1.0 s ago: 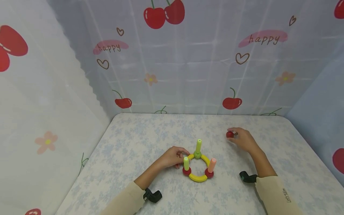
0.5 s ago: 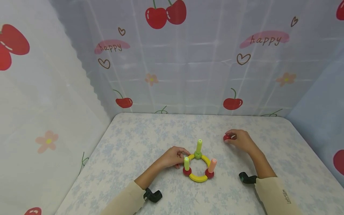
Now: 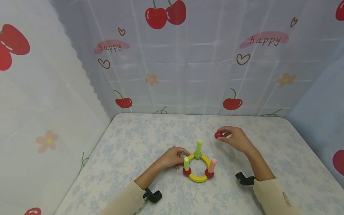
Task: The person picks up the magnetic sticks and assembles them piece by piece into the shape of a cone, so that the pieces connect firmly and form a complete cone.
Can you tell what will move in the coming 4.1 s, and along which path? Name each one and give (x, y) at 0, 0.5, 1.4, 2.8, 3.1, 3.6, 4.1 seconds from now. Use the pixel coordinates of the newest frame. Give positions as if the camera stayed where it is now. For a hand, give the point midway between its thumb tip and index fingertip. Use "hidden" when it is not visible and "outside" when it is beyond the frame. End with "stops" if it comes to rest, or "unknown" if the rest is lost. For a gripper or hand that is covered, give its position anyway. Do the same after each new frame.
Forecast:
red magnetic ball: (218, 136) (211, 135) (204, 135) (201, 138) (201, 139) (200, 143) (198, 146)
right hand: (219, 136) (213, 135) (206, 136) (203, 137) (203, 138) (201, 142) (200, 146)

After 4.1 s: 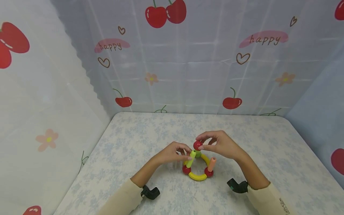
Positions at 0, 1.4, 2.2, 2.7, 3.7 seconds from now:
left hand: (193, 157) (191, 145) (196, 152) (198, 153) (199, 154)
right hand: (199, 145) (217, 146) (213, 163) (209, 162) (205, 162)

